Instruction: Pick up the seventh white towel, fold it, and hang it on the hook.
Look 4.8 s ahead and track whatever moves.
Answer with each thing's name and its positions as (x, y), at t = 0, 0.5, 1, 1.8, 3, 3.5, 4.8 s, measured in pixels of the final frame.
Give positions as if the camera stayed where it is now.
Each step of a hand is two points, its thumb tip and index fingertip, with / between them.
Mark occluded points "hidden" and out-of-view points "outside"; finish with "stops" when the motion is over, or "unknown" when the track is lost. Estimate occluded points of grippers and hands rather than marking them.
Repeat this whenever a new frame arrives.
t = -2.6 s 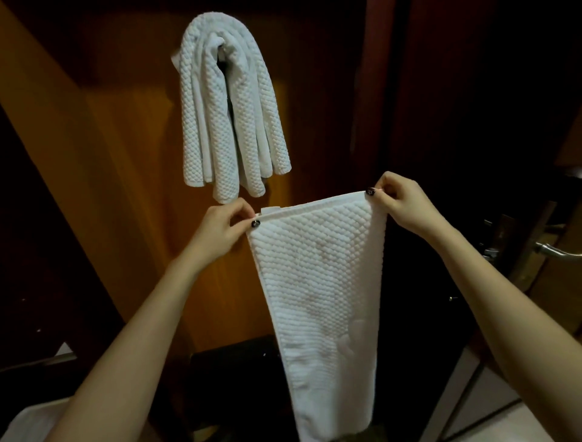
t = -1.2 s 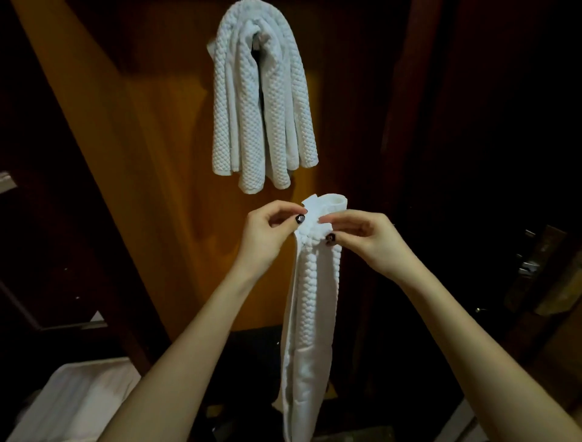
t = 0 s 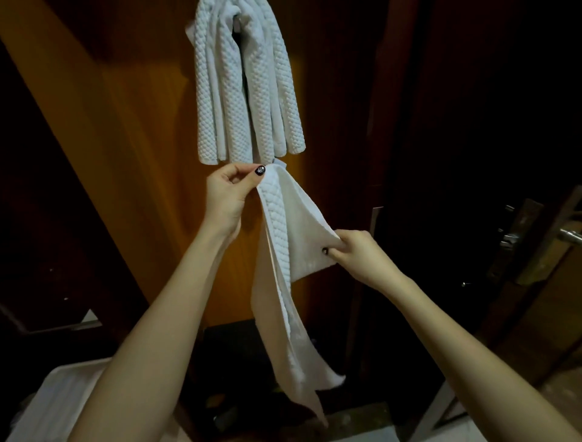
long white waffle-textured towel: (286, 278) (293, 302) (312, 310) (295, 299) (317, 249) (335, 232) (287, 221)
left hand: (263, 174)/(262, 168) (268, 198)/(270, 195) (289, 204)/(291, 200) (280, 216)/(278, 205) (293, 186)/(298, 158) (328, 187)/(323, 153) (240, 97)/(236, 76)
right hand: (324, 249)/(324, 247) (313, 237)/(307, 232) (295, 210)/(303, 220) (288, 215)/(301, 218) (317, 131)/(323, 106) (349, 78)/(366, 37) (309, 232)/(323, 180)

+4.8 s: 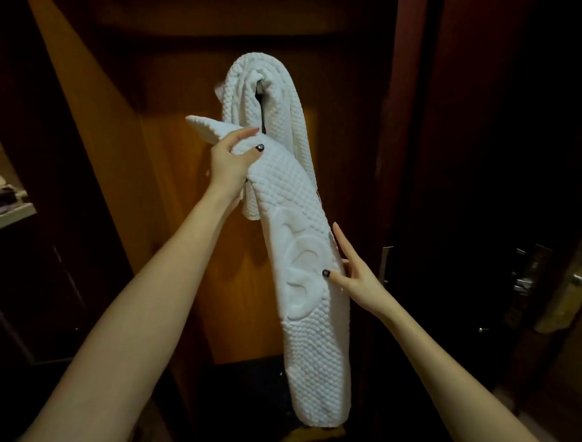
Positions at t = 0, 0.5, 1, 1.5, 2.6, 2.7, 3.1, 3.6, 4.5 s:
long white waffle-textured towel: (299, 260) (281, 215) (266, 248) (259, 265) (280, 120) (277, 105) (274, 55) (270, 53) (265, 48)
left hand: (261, 150)/(259, 133) (265, 108)/(263, 81) (238, 128)/(237, 107) (231, 150)/(229, 132) (201, 91)/(176, 64) (198, 78)/(172, 54) (202, 46)/(179, 29) (205, 71)/(198, 61) (226, 82)/(228, 69)
right hand: (321, 271)/(334, 223) (293, 229)/(316, 190) (272, 246)/(281, 196) (278, 282)/(272, 241) (308, 108)/(294, 95) (302, 88)/(289, 76) (292, 32)/(286, 21) (287, 60)/(280, 53) (299, 89)/(283, 60)

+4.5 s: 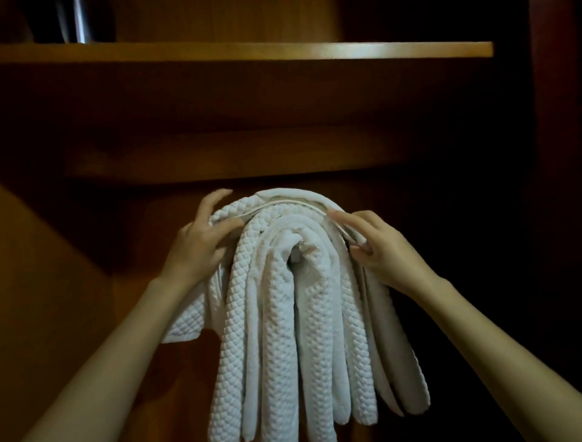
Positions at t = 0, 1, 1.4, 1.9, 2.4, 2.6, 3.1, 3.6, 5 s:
long white waffle-textured towel: (300, 195) (295, 191) (296, 193) (283, 193) (269, 199) (201, 316) (205, 297) (213, 277) (282, 187)
left hand: (239, 241)/(244, 224) (253, 214)/(266, 196) (242, 206)/(253, 185) (239, 207)/(248, 194) (204, 230)/(220, 206) (222, 257)/(229, 232) (249, 218)/(250, 201) (265, 193)/(271, 186) (255, 186)/(260, 181)
right hand: (353, 245)/(329, 211) (341, 238)/(331, 207) (344, 211)/(334, 188) (327, 202)/(316, 190) (319, 209)/(312, 196) (325, 230)/(321, 208) (329, 230)/(325, 219) (295, 194)/(294, 192) (310, 191)/(288, 172)

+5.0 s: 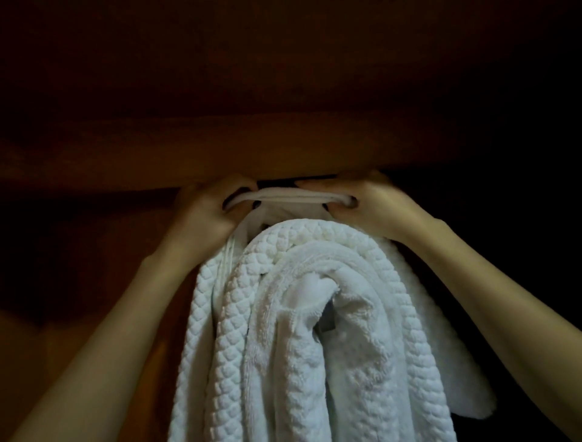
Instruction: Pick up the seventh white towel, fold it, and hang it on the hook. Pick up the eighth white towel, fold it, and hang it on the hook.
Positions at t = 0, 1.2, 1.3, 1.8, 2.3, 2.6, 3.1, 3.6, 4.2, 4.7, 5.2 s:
long white waffle-textured towel: (291, 199) outside outside stops
left hand: (250, 197)/(258, 189) (226, 262)/(241, 247) (213, 268)/(229, 250) outside unknown
right hand: (328, 203)/(299, 176) (368, 254)/(348, 249) (392, 252)/(373, 235) outside/(440, 420) unknown

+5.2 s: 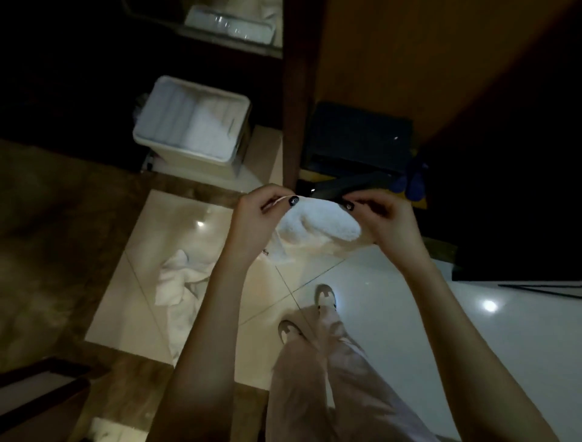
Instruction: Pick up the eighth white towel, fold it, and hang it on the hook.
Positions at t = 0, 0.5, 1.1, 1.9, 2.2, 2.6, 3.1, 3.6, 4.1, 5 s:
small white towel with blue flower: (314, 226) (490, 167) outside outside outside outside hidden hidden hidden hidden
left hand: (289, 200)/(297, 201) outside unknown
right hand: (351, 203)/(343, 196) outside unknown

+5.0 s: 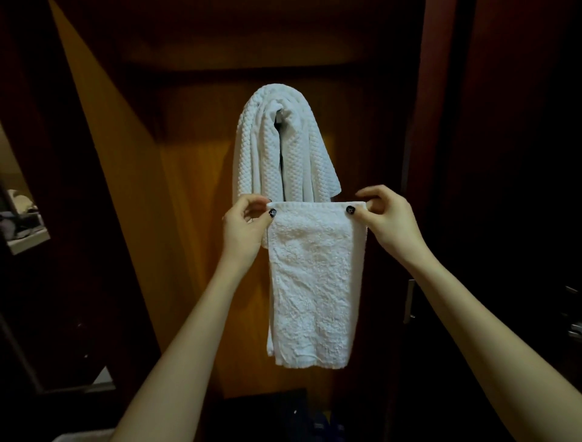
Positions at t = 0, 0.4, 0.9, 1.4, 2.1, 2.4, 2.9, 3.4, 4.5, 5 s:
small white towel with blue flower: (315, 284) (320, 296) (306, 312) (315, 296) (338, 264) (341, 253) (321, 219) (286, 144) (271, 77) (278, 84)
left hand: (272, 211)/(270, 202) (290, 242)/(302, 238) (306, 236)/(299, 226) (316, 244)/(299, 208) (329, 230)/(336, 203) (332, 221)/(329, 180) (298, 199)/(284, 166) (247, 137)/(240, 116) (227, 79)/(227, 64) unknown
right hand: (350, 205)/(354, 201) (344, 237)/(334, 233) (319, 234)/(320, 234) (311, 216)/(318, 218) (350, 247)/(338, 223) (346, 259)/(346, 222) (361, 241)/(352, 224) (345, 151)/(334, 140) (323, 71)/(312, 66) (322, 88)/(317, 85)

